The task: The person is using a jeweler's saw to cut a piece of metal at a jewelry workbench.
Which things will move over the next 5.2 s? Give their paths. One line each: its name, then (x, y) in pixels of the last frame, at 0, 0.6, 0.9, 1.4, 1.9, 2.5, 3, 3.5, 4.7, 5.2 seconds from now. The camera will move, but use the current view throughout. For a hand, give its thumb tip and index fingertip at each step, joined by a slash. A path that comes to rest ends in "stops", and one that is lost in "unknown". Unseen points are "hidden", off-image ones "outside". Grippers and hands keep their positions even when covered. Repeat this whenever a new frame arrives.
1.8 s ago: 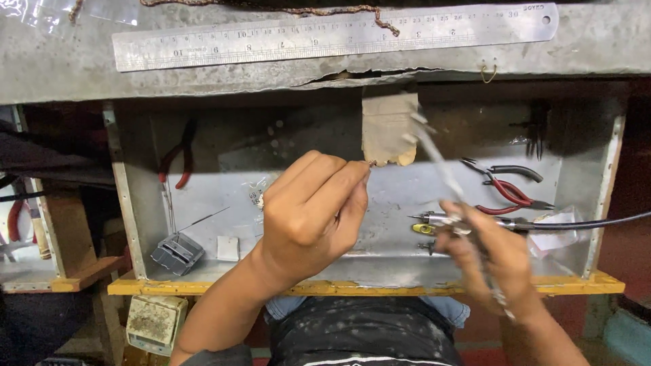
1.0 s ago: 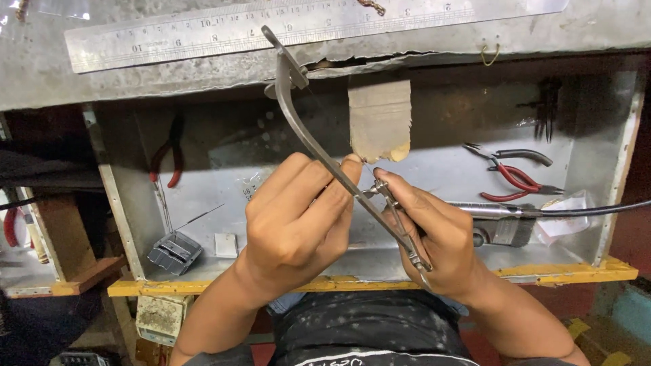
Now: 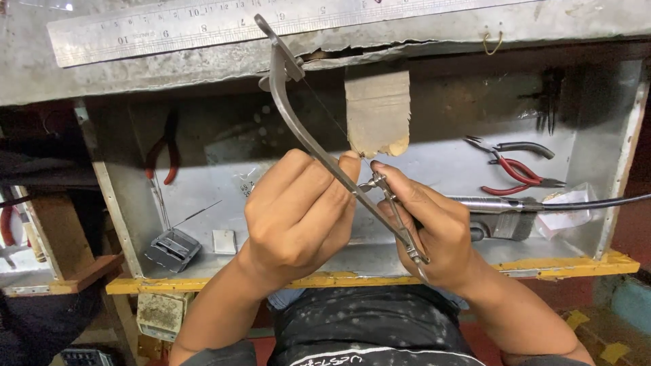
jeweler's saw: (334, 168) (342, 167) (344, 164) (353, 169) (384, 182) (517, 230) (436, 206) (435, 200) (430, 191) (425, 216)
tiny metal workpiece: (361, 156) (359, 156) (359, 156) (359, 154) (327, 180) (293, 208) hidden hidden hidden hidden
left hand: (345, 172)/(355, 165) (352, 174)/(355, 166) (353, 169)/(352, 171) (351, 163)/(349, 174) (305, 216)/(323, 202) (287, 215)/(290, 214) (292, 177)/(306, 174) (336, 164)/(315, 181) (342, 166)/(318, 179) (121, 252)/(117, 255)
right hand: (387, 203)/(385, 169) (392, 200)/(386, 170) (392, 200)/(386, 169) (395, 205)/(390, 173) (415, 230)/(413, 196) (438, 311)/(384, 296) (391, 264)/(393, 271) (383, 255)/(389, 264) (379, 243)/(385, 236) (373, 260)/(381, 263)

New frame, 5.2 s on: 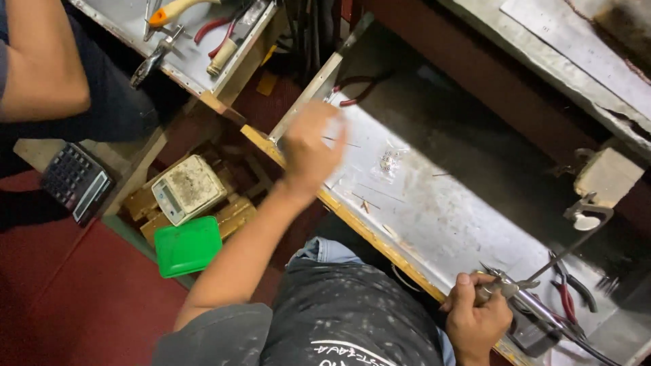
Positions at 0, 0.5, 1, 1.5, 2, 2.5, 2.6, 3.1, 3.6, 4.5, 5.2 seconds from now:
small gray box-shaped device: (304, 147) (304, 147) (323, 126) (344, 102) hidden hidden hidden (377, 62) stops
left hand: (341, 117)/(342, 116) (306, 109)/(307, 73) (324, 150)/(297, 123) (342, 118)/(342, 83) (293, 140)/(319, 124) (361, 56)/(367, 66) (357, 49)/(363, 68) (322, 116)/(308, 73) (296, 114)/(314, 71) (300, 115)/(314, 71) (300, 112)/(307, 87)
right hand: (465, 273)/(463, 282) (467, 273)/(461, 283) (465, 271)/(461, 282) (466, 273)/(460, 282) (464, 270)/(462, 286) (469, 277)/(487, 276) (461, 274)/(477, 273) (466, 266)/(466, 280) (466, 273)/(463, 284) (466, 270)/(457, 288) (464, 274)/(464, 282)

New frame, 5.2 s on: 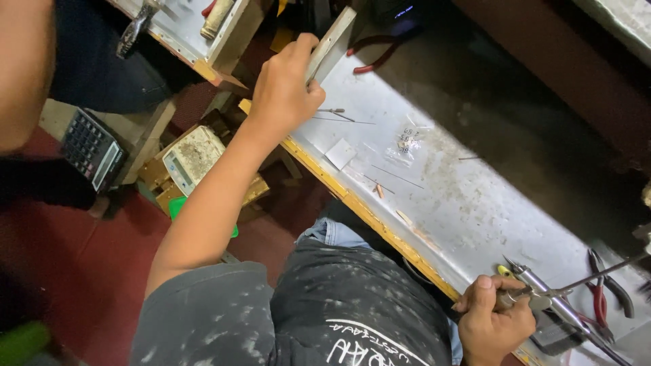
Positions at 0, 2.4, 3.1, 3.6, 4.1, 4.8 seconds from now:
jeweler's saw: (580, 284) hidden hidden (577, 262) outside outside
left hand: (308, 82)/(315, 51) (257, 23)/outside outside (143, 35)/(138, 0) (520, 139)/(520, 125) outside
right hand: (487, 276)/(486, 284) (507, 209)/(509, 210) unknown

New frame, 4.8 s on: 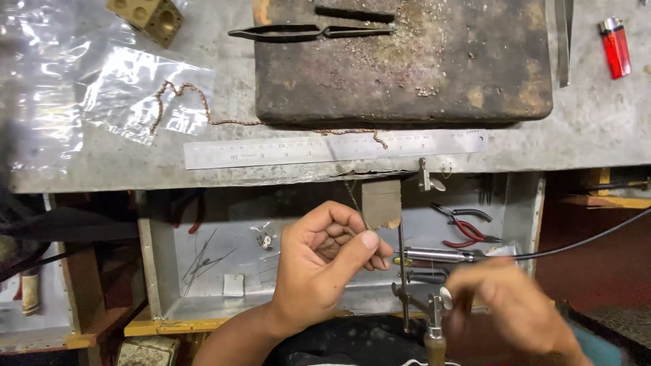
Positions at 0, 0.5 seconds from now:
thin saw blade: (356, 203) (371, 193)
left hand: (375, 237)/(366, 241) (404, 230)/(393, 233)
right hand: (484, 288)/(443, 318) (419, 258)/(418, 251)

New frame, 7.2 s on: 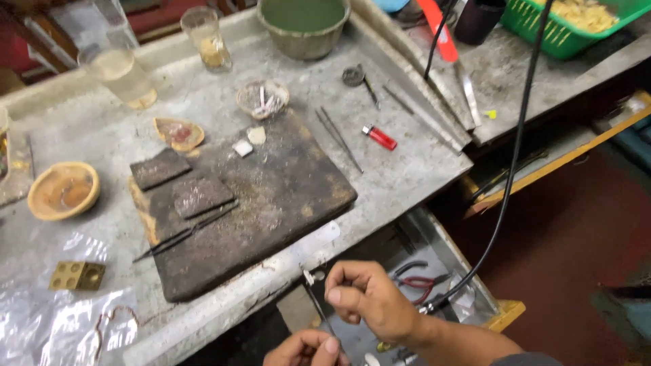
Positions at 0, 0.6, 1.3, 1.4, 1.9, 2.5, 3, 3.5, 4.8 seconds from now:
jeweler's saw: (323, 320) (323, 320) (323, 320) (323, 320) (323, 320) (323, 320) (323, 320) (316, 327) outside
thin saw blade: hidden (333, 321) (335, 326) (335, 327) (335, 328) (332, 325) (335, 327) (332, 325) outside
right hand: (328, 295)/(334, 301) (328, 294)/(336, 301) (327, 301)/(338, 307) (328, 302)/(339, 307) (329, 302)/(337, 307) (323, 299)/(335, 313) (322, 277)/(328, 299) (319, 278)/(330, 298) (333, 315)/(331, 315)

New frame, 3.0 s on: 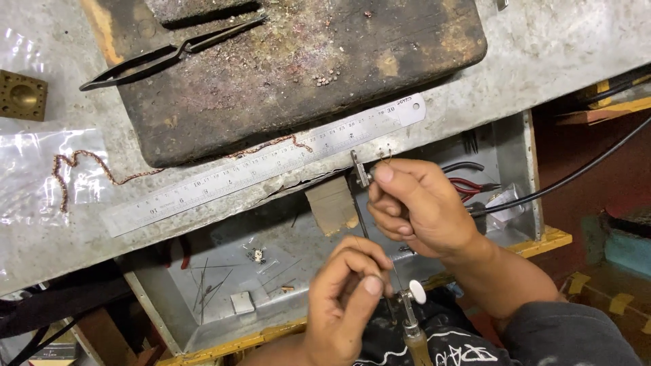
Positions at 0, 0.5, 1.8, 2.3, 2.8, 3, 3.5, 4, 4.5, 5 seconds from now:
jeweler's saw: (378, 254) (374, 256) (375, 355) (363, 330) (360, 347) (360, 328) (349, 322) (333, 322) (336, 330) (335, 315)
thin saw blade: (387, 244) (384, 241) (381, 294) (374, 287) (374, 286) (374, 285) (359, 273) hidden hidden hidden
left hand: (373, 278)/(380, 287) (375, 288)/(384, 295) outside/(383, 361) (373, 357)/(377, 351) (373, 354)/(377, 349) (373, 355)/(376, 348) (354, 343)/(359, 340) (348, 337)/(353, 328) (341, 352)/(350, 344) (343, 324)/(349, 320)
right hand: (379, 171)/(379, 200) (376, 173)/(384, 201) (401, 243)/(392, 235) (390, 242)/(397, 236) (369, 230)/(369, 217) (387, 238)/(398, 220) (386, 309)/(396, 297) (386, 343)/(418, 335) (374, 351)/(393, 343) (380, 353)/(388, 354)

